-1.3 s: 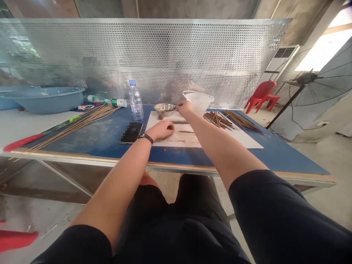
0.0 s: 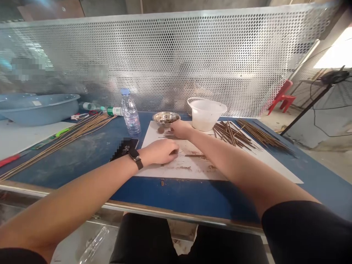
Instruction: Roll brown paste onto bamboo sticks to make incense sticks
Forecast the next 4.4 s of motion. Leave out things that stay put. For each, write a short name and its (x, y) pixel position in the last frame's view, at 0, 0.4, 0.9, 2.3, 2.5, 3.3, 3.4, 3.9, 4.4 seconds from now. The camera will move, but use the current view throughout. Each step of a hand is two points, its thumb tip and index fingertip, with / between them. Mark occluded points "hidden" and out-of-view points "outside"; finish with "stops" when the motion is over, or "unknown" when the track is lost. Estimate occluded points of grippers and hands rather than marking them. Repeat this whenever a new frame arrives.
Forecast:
left hand: (176, 155)/(171, 158) (175, 151)/(170, 154) (175, 149)/(173, 152) (172, 147)/(171, 144) (171, 146)/(171, 143) (172, 153)/(170, 151) (172, 156)/(169, 153) (172, 155)/(168, 152) (172, 153)/(166, 148)
right hand: (172, 134)/(173, 136) (173, 130)/(172, 131) (175, 120)/(170, 121) (185, 162)/(188, 145) (185, 163)/(186, 144) (183, 156)/(182, 138) (183, 156)/(182, 137) (181, 181)/(185, 153) (177, 186)/(185, 158)

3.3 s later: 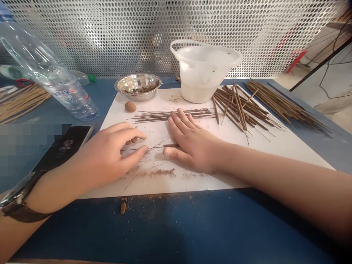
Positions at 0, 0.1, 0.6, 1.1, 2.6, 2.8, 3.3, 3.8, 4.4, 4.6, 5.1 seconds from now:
paste-coated bamboo stick: (169, 146) (169, 146) (170, 154) (169, 158) (169, 146) (169, 146) (172, 149) (177, 149) (181, 161) (172, 146) (180, 163)
left hand: (144, 147)/(143, 142) (146, 151)/(143, 143) (145, 149)/(141, 144) (144, 145)/(140, 136) (142, 150)/(137, 152) (141, 149)/(131, 155) (155, 151)/(148, 158) (148, 145)/(144, 145) (144, 143)/(140, 141) (144, 141)/(139, 140) (141, 140)/(139, 137)
right hand: (160, 153)/(162, 118) (160, 154)/(162, 117) (154, 201)/(167, 143) (144, 215)/(167, 150) (171, 128)/(190, 129) (173, 123)/(192, 124) (163, 147)/(180, 121) (160, 154)/(178, 124) (164, 185)/(178, 140) (155, 146)/(174, 118) (170, 193)/(178, 141)

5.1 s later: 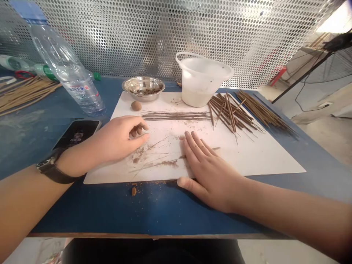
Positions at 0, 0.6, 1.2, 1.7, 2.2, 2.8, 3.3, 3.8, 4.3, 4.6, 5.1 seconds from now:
paste-coated bamboo stick: (181, 157) (169, 140) (169, 149) (170, 155) (164, 147) (173, 164) (160, 143) (173, 149) (170, 140) (172, 134) (180, 145)
left hand: (148, 136)/(145, 133) (150, 134)/(145, 134) (148, 133)/(146, 132) (148, 133)/(145, 128) (147, 135)/(145, 127) (146, 137)/(143, 129) (144, 137)/(143, 130) (146, 137)/(143, 128) (149, 141)/(146, 130) (150, 138)/(144, 140) (157, 142)/(150, 148)
right hand: (173, 181)/(178, 139) (158, 137)/(171, 116) (152, 152)/(169, 127) (156, 163)/(167, 132) (146, 147)/(162, 124) (155, 198)/(164, 147) (134, 139)/(154, 120) (177, 178)/(175, 135) (157, 145)/(172, 121) (183, 110)/(183, 99) (194, 149)/(191, 122)

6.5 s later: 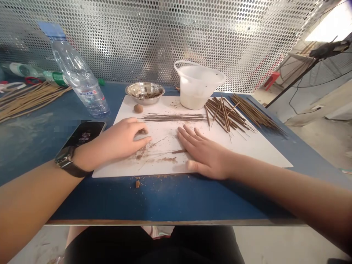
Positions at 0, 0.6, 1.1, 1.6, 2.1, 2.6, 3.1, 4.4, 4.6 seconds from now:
paste-coated bamboo stick: (178, 151) (172, 140) (173, 153) (172, 152) (167, 140) (169, 162) (163, 140) (162, 140) (161, 150)
left hand: (151, 138)/(145, 136) (149, 133)/(145, 135) (148, 132)/(146, 134) (149, 132)/(148, 133) (147, 130)/(145, 130) (149, 132)/(146, 132) (149, 131)/(146, 131) (147, 114)/(136, 128) (150, 123)/(143, 128)
right hand: (182, 169)/(175, 134) (167, 136)/(171, 117) (169, 176)/(169, 137) (160, 167)/(169, 135) (155, 136)/(162, 117) (160, 199)/(166, 149) (146, 133)/(160, 115) (140, 135)/(152, 115) (144, 149)/(154, 120)

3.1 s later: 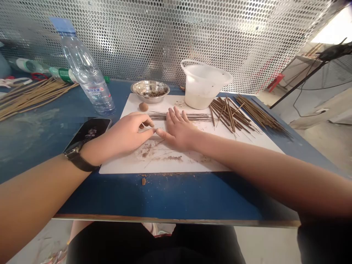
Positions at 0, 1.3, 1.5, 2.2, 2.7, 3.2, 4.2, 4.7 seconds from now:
paste-coated bamboo stick: (168, 139) (166, 139) (167, 148) (182, 144) (181, 149) (181, 149) (176, 156) (172, 143)
left hand: (154, 129)/(151, 129) (154, 112)/(142, 125) (156, 121)/(149, 127) (161, 146)/(156, 149) (161, 144)/(156, 142) (158, 136)/(153, 135) stops
right hand: (152, 131)/(165, 114) (146, 133)/(157, 114) (151, 147)/(159, 118) (196, 152)/(196, 129) (184, 175)/(190, 139) (184, 174)/(185, 138) (180, 198)/(181, 148) (162, 151)/(174, 128)

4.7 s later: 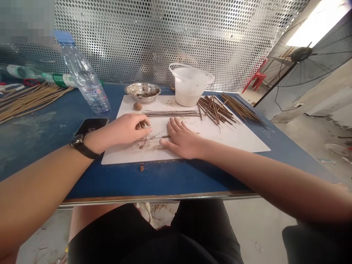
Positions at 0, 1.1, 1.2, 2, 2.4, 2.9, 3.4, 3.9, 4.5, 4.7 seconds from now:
paste-coated bamboo stick: (166, 136) (163, 143) (163, 149) (159, 141) (158, 142) (169, 135) (171, 125) (170, 126) (170, 119) (170, 117)
left hand: (152, 131)/(148, 129) (151, 130)/(147, 130) (151, 130)/(147, 130) (149, 128)/(145, 128) (150, 128)/(146, 129) (153, 137)/(148, 140) (147, 131)/(144, 133) (152, 131)/(147, 133) (152, 127)/(146, 130) (152, 126)/(145, 129)
right hand: (156, 143)/(166, 124) (150, 155)/(160, 129) (154, 179)/(162, 142) (143, 159)/(155, 131) (140, 155)/(153, 130) (194, 124)/(193, 126) (190, 126)/(188, 128) (189, 124)/(190, 127) (194, 111)/(197, 118) (197, 108)/(199, 113)

